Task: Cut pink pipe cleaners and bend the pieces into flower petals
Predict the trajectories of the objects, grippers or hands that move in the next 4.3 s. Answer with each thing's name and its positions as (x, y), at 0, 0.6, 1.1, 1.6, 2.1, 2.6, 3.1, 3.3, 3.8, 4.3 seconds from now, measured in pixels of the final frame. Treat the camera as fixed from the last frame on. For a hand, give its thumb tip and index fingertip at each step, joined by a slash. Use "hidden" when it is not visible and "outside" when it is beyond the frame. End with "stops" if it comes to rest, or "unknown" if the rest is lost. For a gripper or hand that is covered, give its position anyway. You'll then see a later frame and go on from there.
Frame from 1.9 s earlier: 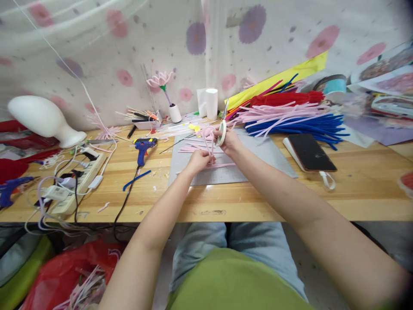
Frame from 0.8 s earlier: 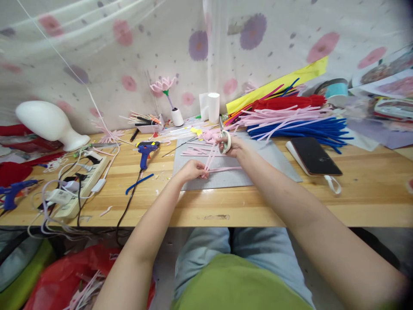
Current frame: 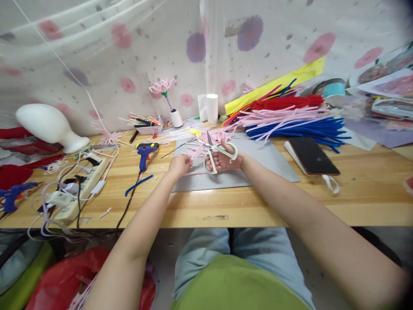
white-handled scissors: (215, 152) (213, 150) (216, 146) (228, 139) (236, 137) (221, 148) (226, 138) (234, 128) (228, 130) (226, 130)
pink pipe cleaner: hidden hidden hidden hidden (224, 157) (215, 159) (231, 154) (226, 140) (219, 151) (217, 153)
left hand: (191, 164)/(191, 167) (191, 166)/(191, 169) (194, 165)/(194, 167) (187, 161)/(187, 164) (192, 151)/(192, 139) (204, 155)/(205, 154) (200, 147)/(201, 148) (197, 152)/(199, 155) (217, 156)/(217, 159) (221, 161)/(220, 162)
right hand: (218, 139)/(207, 158) (218, 138)/(203, 155) (221, 135)/(208, 150) (233, 126)/(224, 142) (229, 140)/(235, 143) (224, 156)/(225, 151) (216, 148)/(224, 141) (221, 135)/(229, 132) (217, 128)/(224, 130) (216, 131)/(223, 131)

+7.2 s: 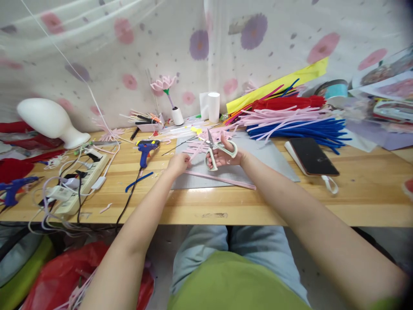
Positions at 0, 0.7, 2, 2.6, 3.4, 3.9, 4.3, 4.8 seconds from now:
white-handled scissors: (216, 150) (218, 146) (242, 149) (246, 156) (256, 151) stops
pink pipe cleaner: (219, 178) (219, 178) (220, 172) (188, 139) (212, 132) (207, 139) (209, 140) (208, 144)
left hand: (189, 164)/(190, 165) (192, 163)/(194, 165) (198, 166)/(199, 167) (181, 144)/(184, 143) (200, 151)/(204, 152) (202, 150)/(206, 151) (194, 151)/(198, 152) (194, 152)/(197, 154)
right hand: (219, 135)/(209, 155) (223, 131)/(213, 150) (238, 152)/(242, 151) (250, 156)/(246, 152) (218, 128)/(219, 131) (219, 118)/(214, 139) (219, 148)/(219, 141) (219, 141)/(224, 144)

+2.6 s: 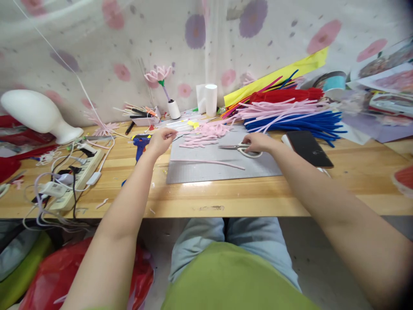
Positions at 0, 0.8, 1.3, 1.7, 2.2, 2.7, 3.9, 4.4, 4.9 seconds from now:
white-handled scissors: (243, 149) (252, 144) (252, 144) (252, 144) (252, 144) (252, 144) (252, 144) (241, 149) (241, 148)
pink pipe cleaner: (184, 132) (208, 124) (203, 131) (205, 134) (204, 137) (203, 138) (206, 152) (189, 148) (186, 142)
left hand: (177, 138)/(180, 136) (197, 145)/(200, 145) (199, 144)/(203, 144) (191, 145)/(194, 146) (190, 146)/(193, 148) (204, 143)/(207, 142) (208, 168)/(205, 167) (190, 163)/(189, 163) (183, 158)/(183, 158)
right hand: (246, 150)/(243, 145) (215, 120)/(215, 125) (216, 110)/(211, 132) (216, 141)/(215, 134) (215, 135)/(220, 137) (201, 129)/(208, 134) (210, 139)/(215, 138) (238, 146)/(235, 142) (247, 152)/(246, 147)

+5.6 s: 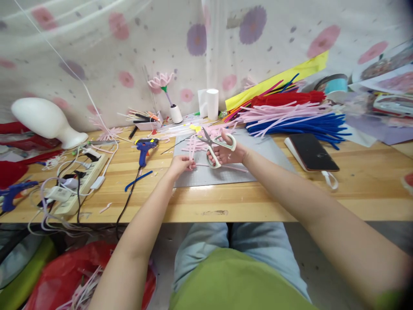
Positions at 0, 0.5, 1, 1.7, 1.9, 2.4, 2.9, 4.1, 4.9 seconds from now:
white-handled scissors: (215, 146) (209, 142) (213, 140) (232, 136) (239, 133) (247, 146) (252, 152) stops
pink pipe cleaner: (223, 167) (223, 167) (223, 167) (223, 167) (223, 167) (218, 168) (211, 155) (205, 148) (206, 145)
left hand: (195, 162)/(195, 162) (196, 166)/(198, 166) (194, 163)/(195, 166) (181, 151)/(183, 153) (186, 150)/(184, 141) (191, 164)/(192, 164) (186, 152)/(188, 152) (210, 156)/(210, 151) (212, 162)/(212, 150)
right hand: (216, 134)/(210, 152) (214, 131)/(204, 148) (216, 128)/(209, 144) (229, 128)/(224, 143) (232, 133)/(234, 141) (246, 149)/(252, 147) (241, 142)/(246, 139) (205, 134)/(209, 139) (205, 134)/(209, 140)

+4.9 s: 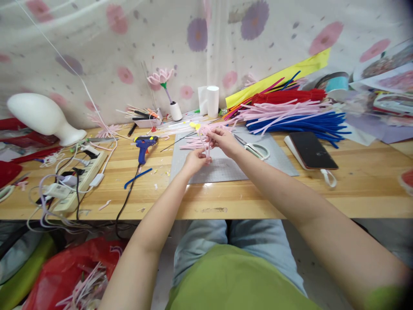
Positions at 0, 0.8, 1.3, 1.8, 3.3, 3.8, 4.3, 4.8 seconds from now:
white-handled scissors: (253, 149) (253, 149) (253, 149) (251, 149) (210, 139) (211, 141) (240, 139) (250, 142)
pink pipe cleaner: (207, 142) (211, 151) (199, 149) (189, 145) (195, 146) (195, 145) hidden hidden
left hand: (212, 160)/(212, 148) (212, 171)/(210, 168) (198, 167)/(197, 164) (180, 162)/(181, 161) (187, 158)/(188, 160) (186, 157)/(188, 159) (180, 150)/(185, 146) (204, 150)/(207, 142)
right hand: (205, 131)/(209, 138) (210, 133)/(219, 137) (233, 139)/(236, 138) (250, 152)/(255, 150) (217, 127)/(202, 143) (205, 143)/(208, 144) (240, 145)/(243, 142) (255, 146)/(256, 144)

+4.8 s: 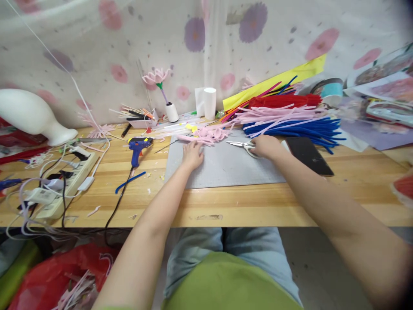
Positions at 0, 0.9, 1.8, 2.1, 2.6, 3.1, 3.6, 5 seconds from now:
bunch of pink pipe cleaners: hidden (254, 117) (209, 141) (193, 152) (193, 155) (194, 155) (190, 155) (172, 153)
left hand: (200, 154)/(203, 145) (175, 153)/(177, 145) (190, 159)/(192, 159) (166, 163)/(171, 161) (171, 162)/(171, 157) (169, 162)/(170, 160) (168, 160)/(170, 156) (191, 151)/(194, 153)
right hand: (251, 150)/(253, 148) (256, 119)/(251, 117) (200, 150)/(198, 150) (217, 146)/(219, 146) (213, 153)/(216, 153) (218, 152)/(216, 149) (208, 156)/(205, 151) (209, 137)/(205, 140)

